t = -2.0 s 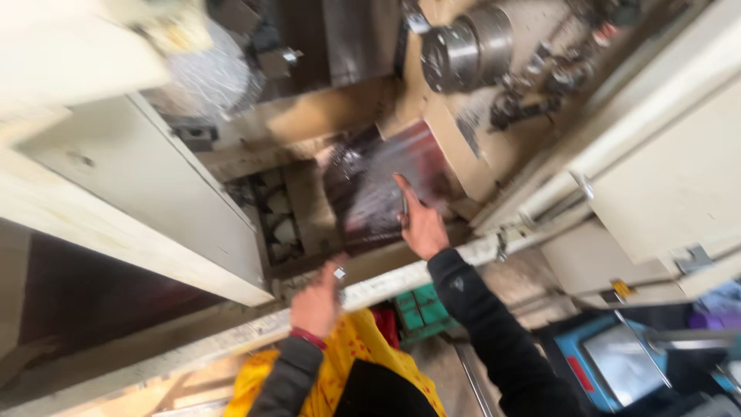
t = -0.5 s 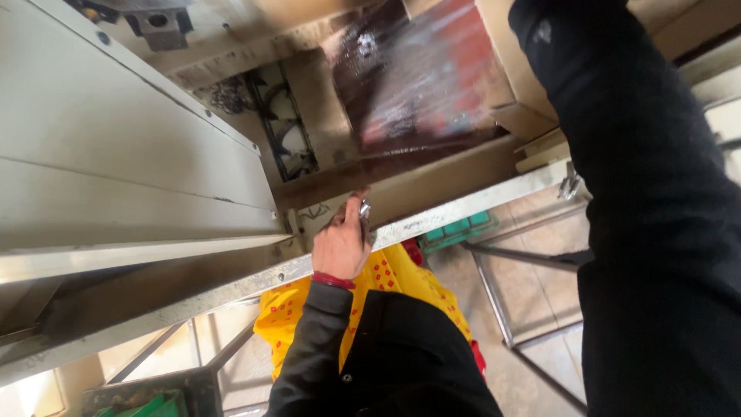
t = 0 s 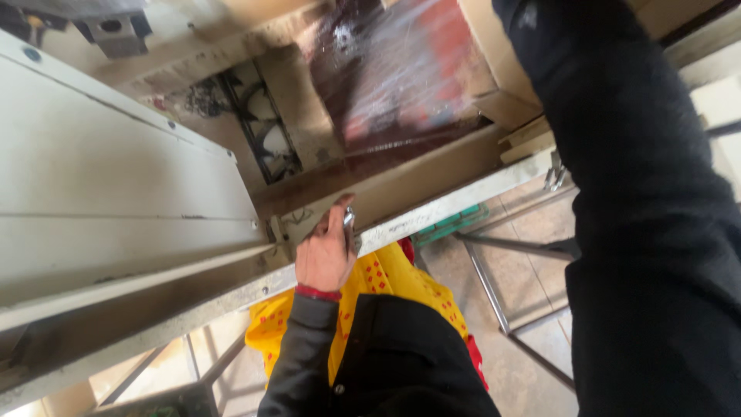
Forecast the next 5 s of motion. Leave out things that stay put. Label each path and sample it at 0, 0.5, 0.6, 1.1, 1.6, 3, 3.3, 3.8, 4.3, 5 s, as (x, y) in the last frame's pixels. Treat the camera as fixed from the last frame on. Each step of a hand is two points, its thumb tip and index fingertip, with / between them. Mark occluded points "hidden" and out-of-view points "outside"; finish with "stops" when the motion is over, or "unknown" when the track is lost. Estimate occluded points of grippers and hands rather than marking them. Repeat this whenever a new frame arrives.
shiny machined steel rod: (348, 220) (361, 228) (362, 223) (364, 209) (360, 212) outside outside outside outside outside
cream sliding machine door with windows and handle: outside outside outside outside outside (379, 253) (347, 248) (381, 212) (376, 179) (426, 137)
left hand: (348, 223)/(348, 196) (360, 240)/(358, 205) (361, 236)/(360, 201) (361, 220)/(359, 192) (357, 226)/(353, 195) outside outside outside outside outside

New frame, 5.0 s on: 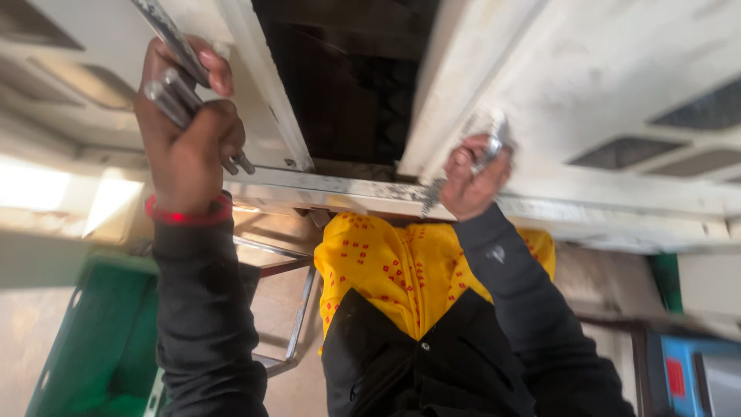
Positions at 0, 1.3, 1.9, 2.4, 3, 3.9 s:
shiny machined steel rod: (206, 118) (443, 230) (650, 407) outside outside outside
shiny machined steel rod: (191, 127) (435, 232) (570, 300) (539, 287) (524, 274) (524, 275)
cream sliding machine door with windows and handle: (614, 110) (599, 132) stops
left hand: (222, 117)/(211, 78) (459, 212)/(462, 197) (583, 257)/(594, 268) (545, 277)/(559, 280) (533, 270)/(542, 263) (533, 270)/(543, 263)
right hand: (463, 154)/(470, 145) (539, 286)/(517, 271) (653, 410)/(635, 401) outside (740, 412)/outside outside

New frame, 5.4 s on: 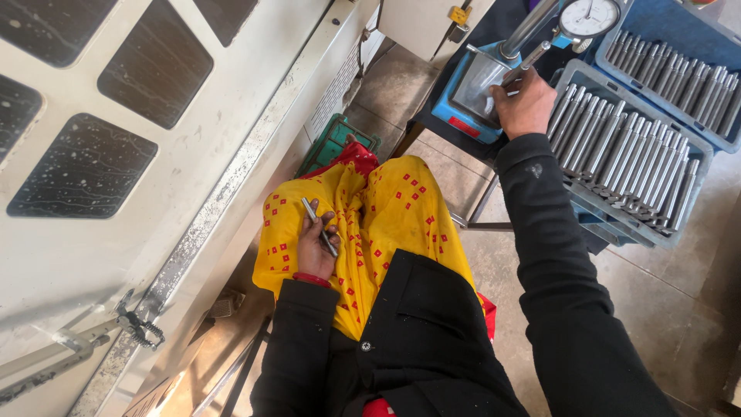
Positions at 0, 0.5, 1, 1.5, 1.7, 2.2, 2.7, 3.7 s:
shiny machined steel rod: (520, 68) (517, 88) (520, 83) (525, 72) (525, 70) (530, 68) (321, 221) (321, 229)
shiny machined steel rod: (320, 227) (320, 227) (319, 228) (319, 228) (318, 228) (316, 226) (319, 233) (463, 160)
right hand: (494, 89)/(509, 81) (489, 107)/(499, 105) (495, 99)/(504, 101) (496, 89)/(506, 95) (496, 88)/(506, 92) (500, 87)/(505, 89) (328, 234)/(334, 226) (449, 170)/(446, 167)

